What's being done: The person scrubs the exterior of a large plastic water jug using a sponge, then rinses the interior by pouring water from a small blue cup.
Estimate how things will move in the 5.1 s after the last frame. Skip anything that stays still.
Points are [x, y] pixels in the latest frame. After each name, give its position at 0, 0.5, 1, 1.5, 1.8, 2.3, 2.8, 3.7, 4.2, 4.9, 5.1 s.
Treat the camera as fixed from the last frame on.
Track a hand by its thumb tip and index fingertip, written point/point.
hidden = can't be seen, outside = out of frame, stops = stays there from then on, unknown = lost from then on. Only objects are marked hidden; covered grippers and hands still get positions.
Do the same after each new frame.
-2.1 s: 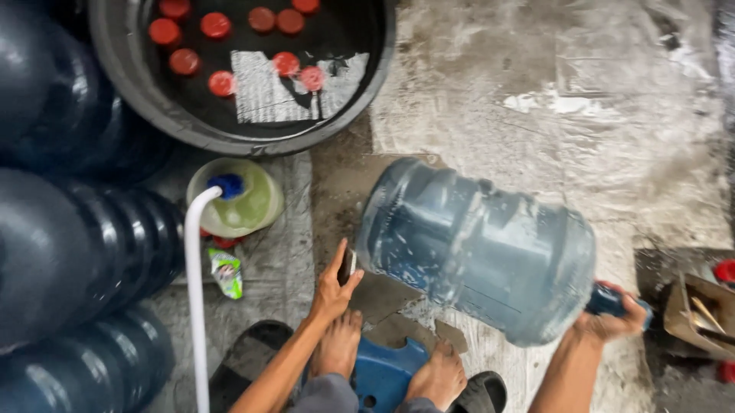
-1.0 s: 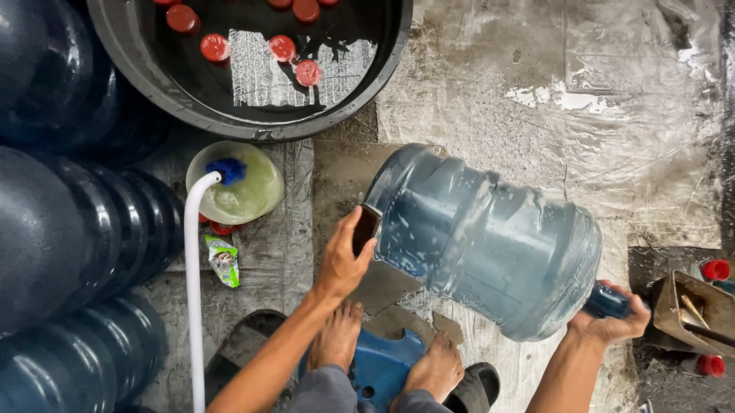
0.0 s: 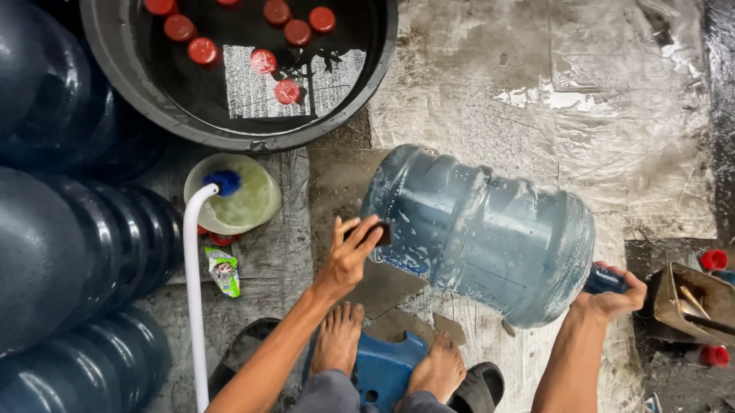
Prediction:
large blue plastic water jug: [482, 236] [484, 231] [482, 236] [483, 264] [470, 270] [473, 268] [477, 266] [479, 266] [476, 231] [465, 245] [471, 249]
dark scrubbing sponge: [374, 234] [379, 246] [378, 239] [399, 246] [415, 186] [404, 173] [395, 187] [373, 227] [406, 205] [422, 159] [420, 156]
left hand: [357, 245]/[378, 229] [355, 255]/[385, 245] [366, 248]/[382, 235] [370, 256]/[406, 239] [403, 188]/[419, 178] [399, 184]/[410, 166] [386, 200]/[393, 177] [372, 235]/[374, 219] [407, 218]/[401, 189] [413, 174]/[423, 160] [410, 164]/[426, 159]
right hand: [628, 276]/[622, 279] [632, 268]/[623, 268] [624, 275]/[618, 280] [600, 289]/[597, 297] [610, 285]/[607, 289] [608, 283]/[610, 285] [604, 281]/[604, 283] [606, 275]/[609, 275] [631, 259]/[633, 261] [627, 264]/[636, 256] [628, 261]/[640, 253]

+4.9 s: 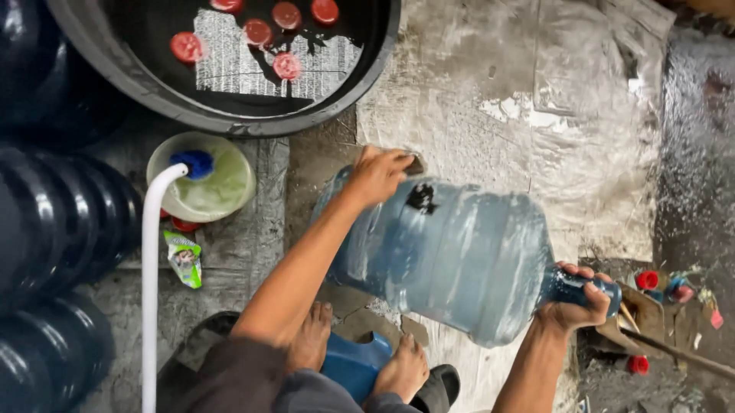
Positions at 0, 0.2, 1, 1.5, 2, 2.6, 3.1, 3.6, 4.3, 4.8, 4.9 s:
large blue plastic water jug: [442, 255] [448, 259] [443, 250] [444, 255] [449, 246] [455, 223] [449, 235] [459, 218] [462, 227] stops
dark scrubbing sponge: [410, 165] [407, 160] hidden hidden hidden [378, 205] [381, 226] [401, 191] [428, 225] [436, 219] [450, 186]
left hand: [400, 179]/[411, 166] [397, 168]/[412, 165] [417, 275]/[399, 219] [404, 179]/[391, 155] [398, 255]/[377, 209] [404, 233]/[395, 194] [393, 249]/[376, 206] [410, 209]/[400, 166] [433, 242]/[435, 208] [440, 236]/[452, 210] [460, 202]/[464, 169]
right hand: [592, 287]/[600, 281] [594, 286]/[604, 279] [592, 279]/[588, 275] [588, 293]/[591, 291] [586, 280]/[578, 285] [592, 278]/[583, 283] [605, 306]/[610, 288] [618, 286]/[603, 286] [618, 284]/[614, 288] [622, 277]/[608, 286] [627, 281]/[612, 285]

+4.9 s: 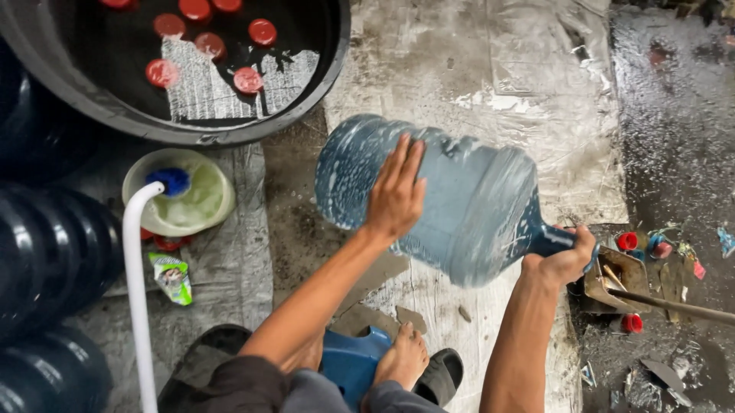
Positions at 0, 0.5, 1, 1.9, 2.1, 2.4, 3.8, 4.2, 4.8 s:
large blue plastic water jug: [431, 201] [431, 202] [434, 217] [438, 256] [432, 268] [456, 235] [416, 100] [451, 85] [440, 101]
dark scrubbing sponge: [411, 161] [426, 209] [443, 260] [404, 183] [397, 191] [315, 181] hidden hidden hidden
small blue plastic cup: hidden hidden hidden hidden hidden hidden outside [275, 32] [254, 73]
left hand: [424, 175]/[422, 142] [416, 198]/[411, 167] [434, 286]/[444, 266] [406, 188]/[411, 169] [401, 204]/[407, 180] [314, 187]/[318, 172] outside [274, 48]/[256, 53] [256, 88]/[242, 58]
right hand: [588, 227]/[576, 233] [582, 233]/[577, 241] [592, 223]/[587, 224] [582, 269]/[583, 263] [584, 267]/[580, 269] [608, 260]/[619, 245] [450, 101]/[498, 81] [467, 67]/[511, 49] unknown

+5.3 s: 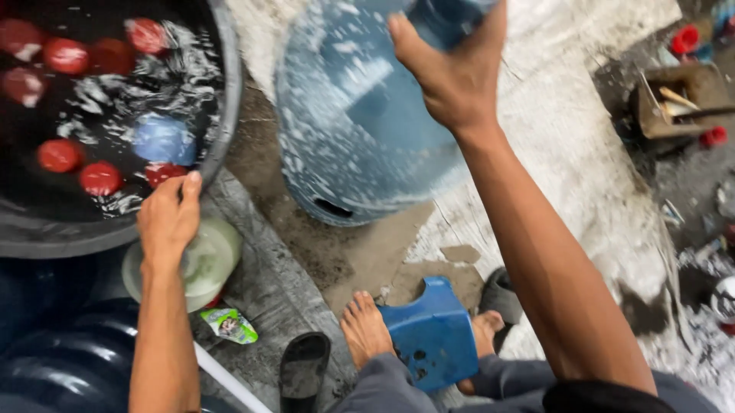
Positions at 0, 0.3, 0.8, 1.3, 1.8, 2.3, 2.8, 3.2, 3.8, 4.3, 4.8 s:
large blue plastic water jug: [356, 110] [354, 124] [348, 113] [390, 96] [453, 96] [403, 146] [416, 144] [355, 60] outside outside outside
small blue plastic cup: [164, 140] [168, 146] [173, 155] [159, 148] stops
blue plastic stool: [427, 338] [427, 338] [427, 338] [427, 338] [425, 313] [414, 327] [418, 326] [400, 314] [389, 205] [387, 170] [378, 162]
left hand: [192, 176]/[187, 176] [182, 133]/[148, 127] [191, 159]/[165, 150] [241, 220]/[219, 204] [435, 285]/[417, 281] [445, 313]/[420, 309] [447, 315]/[421, 308] [437, 307]/[419, 300] [425, 185]/[409, 197] [406, 145]/[392, 160] [402, 139]/[386, 155]

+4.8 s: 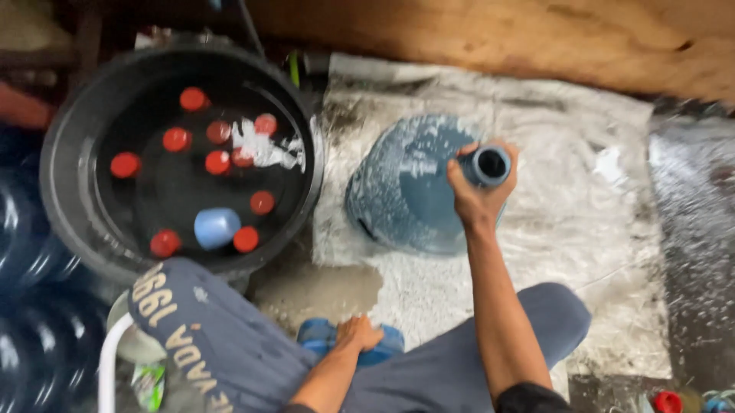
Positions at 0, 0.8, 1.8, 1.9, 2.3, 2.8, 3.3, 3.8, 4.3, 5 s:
large blue plastic water jug: [419, 184] [430, 196] [371, 156] [370, 153] [376, 157] [391, 152] [400, 130] [389, 132] [396, 127] [415, 143]
small blue plastic cup: [217, 227] [217, 227] [217, 209] [218, 211] [188, 185] [183, 153] [189, 116] [229, 111] [224, 122] [256, 161]
left hand: [384, 331]/[366, 331] [325, 228]/[318, 232] [203, 196]/[211, 222] [208, 197]/[204, 217] [191, 206]/[171, 196] [176, 149]/[196, 165] [191, 115]/[169, 139] [238, 119]/[214, 102] [197, 110]/[226, 131] [260, 178]/[243, 162]
right hand: [452, 156]/[484, 149] [416, 148]/[442, 126] [409, 126]/[431, 116] [409, 127]/[432, 118] [413, 131]/[434, 123] [411, 130]/[432, 126] [413, 111]/[433, 100] [412, 115]/[439, 105] [413, 102]/[436, 94] [444, 86]/[460, 84]

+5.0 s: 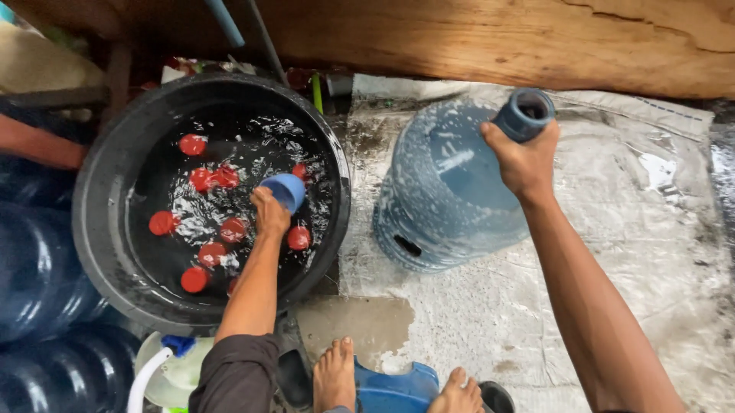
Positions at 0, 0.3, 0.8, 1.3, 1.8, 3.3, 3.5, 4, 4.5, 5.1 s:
large blue plastic water jug: [454, 184] [477, 186] [480, 188] [449, 178] [468, 165] [462, 179] [467, 184] [526, 201] [524, 184] [487, 164]
small blue plastic cup: [283, 193] [262, 205] [270, 189] [414, 20] [414, 63] [447, 41] [505, 65] [295, 201] [329, 178] [414, 103]
left hand: [287, 209]/[270, 193] [251, 215]/[236, 206] [274, 202]/[269, 193] [424, 39]/outside [411, 108]/[361, 69] [439, 57]/[399, 5] [473, 81]/[446, 18] [297, 218]/[271, 199] [327, 196]/[317, 185] [415, 139]/[421, 120]
right hand: [486, 122]/[505, 120] [521, 130]/[536, 125] [505, 122]/[547, 89] [423, 113]/[482, 58] [505, 82]/[529, 82] [424, 142]/[470, 83] [456, 110]/[497, 78] [656, 155]/[678, 147] [654, 133]/[674, 135] [563, 93]/[601, 91]

